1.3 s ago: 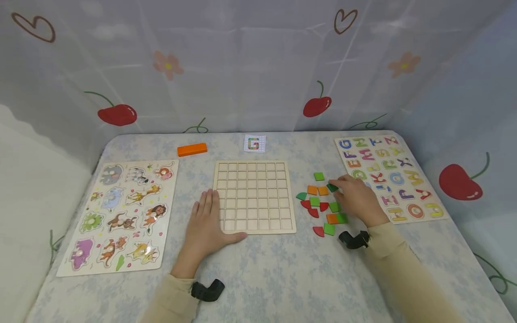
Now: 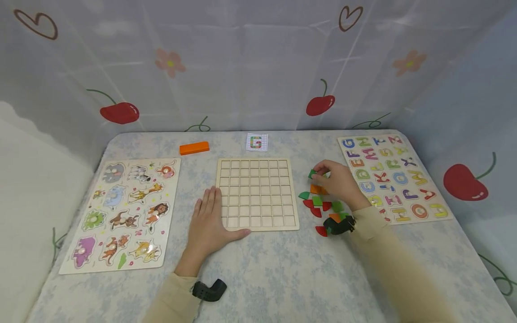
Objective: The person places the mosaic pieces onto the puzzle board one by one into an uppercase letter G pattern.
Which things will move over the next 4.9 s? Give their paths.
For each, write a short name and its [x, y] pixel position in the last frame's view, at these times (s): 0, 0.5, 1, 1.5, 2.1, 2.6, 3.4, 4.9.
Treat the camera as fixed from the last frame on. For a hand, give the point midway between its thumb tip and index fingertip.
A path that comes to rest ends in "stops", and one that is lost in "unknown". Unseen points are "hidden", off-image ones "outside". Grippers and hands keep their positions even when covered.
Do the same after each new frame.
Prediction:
dark green quarter-circle tile: [313, 174] [271, 171] [263, 170] stops
orange square tile: [315, 189] [315, 189] [315, 189] [315, 189] [315, 189] [314, 184] [259, 171] [255, 172]
right hand: [314, 175] [273, 171] [265, 171] [270, 174] [314, 187] [313, 186] [260, 170] [312, 169]

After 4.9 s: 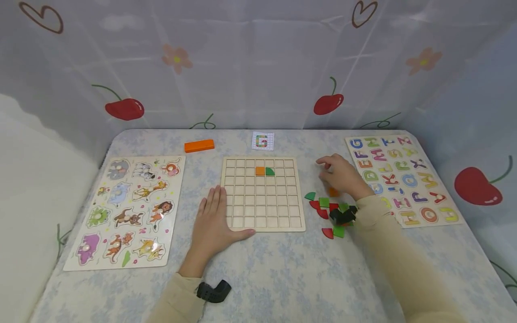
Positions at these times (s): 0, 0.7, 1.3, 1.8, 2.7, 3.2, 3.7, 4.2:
light green square tile: hidden [328, 176] [279, 166] [252, 167] stops
right hand: [319, 169] [329, 177] [282, 166] [254, 168] [252, 172] [270, 163] [308, 179] [311, 196]

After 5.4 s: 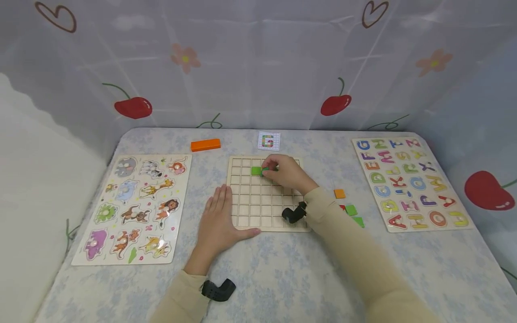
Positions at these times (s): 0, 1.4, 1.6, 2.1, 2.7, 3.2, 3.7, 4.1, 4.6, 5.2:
dark green quarter-circle tile: [265, 171] [247, 171] stops
light green square tile: [330, 203] [330, 203] [330, 203] [330, 203] [330, 202] [331, 199] [297, 185] [265, 179] [248, 176] [247, 177]
right hand: [265, 171] [250, 174] [262, 173] [315, 192] [329, 205] [330, 201] [298, 185] [265, 179] [248, 176] [248, 178]

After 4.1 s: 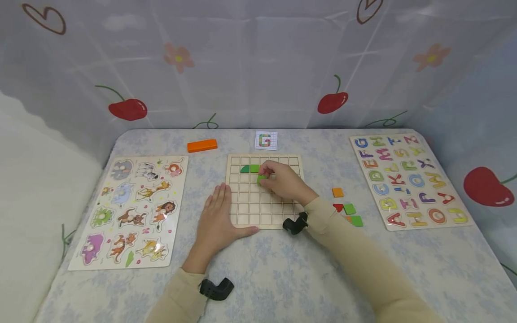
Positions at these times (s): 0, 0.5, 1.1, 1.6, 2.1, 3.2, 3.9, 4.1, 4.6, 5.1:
light green square tile: [262, 179] [245, 176] stops
orange square tile: [338, 192] [338, 192] [338, 192] [338, 192] [338, 192] [307, 184] [251, 186] [246, 186] stops
right hand: [262, 179] [245, 177] [245, 178] [279, 180] [334, 185] [309, 183] [254, 185] [249, 186] [247, 190] [286, 191]

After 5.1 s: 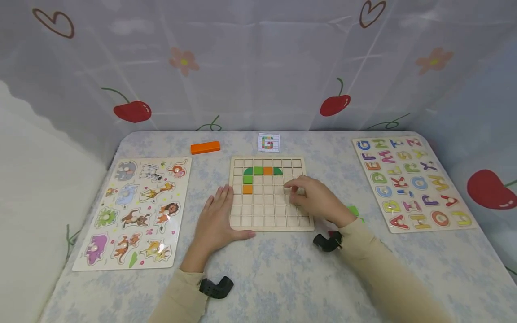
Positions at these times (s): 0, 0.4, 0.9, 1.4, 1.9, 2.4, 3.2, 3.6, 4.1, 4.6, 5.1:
light green square tile: [353, 211] [353, 211] [352, 211] [345, 201] [287, 192] [249, 196] stops
red quarter-circle tile: [322, 207] [322, 207] [322, 207] [322, 207] [322, 207] [322, 207] [322, 207] [322, 207] [322, 207] [319, 201] [272, 204]
right hand: [288, 192] [335, 200] [352, 211] [348, 202] [290, 192] [252, 196] [250, 202] [272, 201] [320, 206] [317, 204] [273, 207]

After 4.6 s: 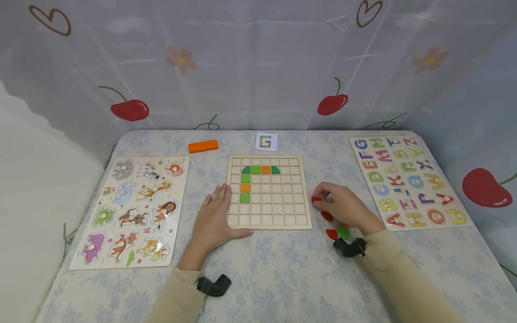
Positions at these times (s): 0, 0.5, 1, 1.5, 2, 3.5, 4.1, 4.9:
red quarter-circle tile: [317, 199] [270, 203] [247, 205] stops
light green square tile: [357, 222] [357, 222] [357, 222] [357, 222] [357, 222] hidden [357, 221] [329, 205]
right hand: [315, 203] [270, 205] [246, 210] [245, 209] [244, 209] [323, 214] [355, 224] [328, 205]

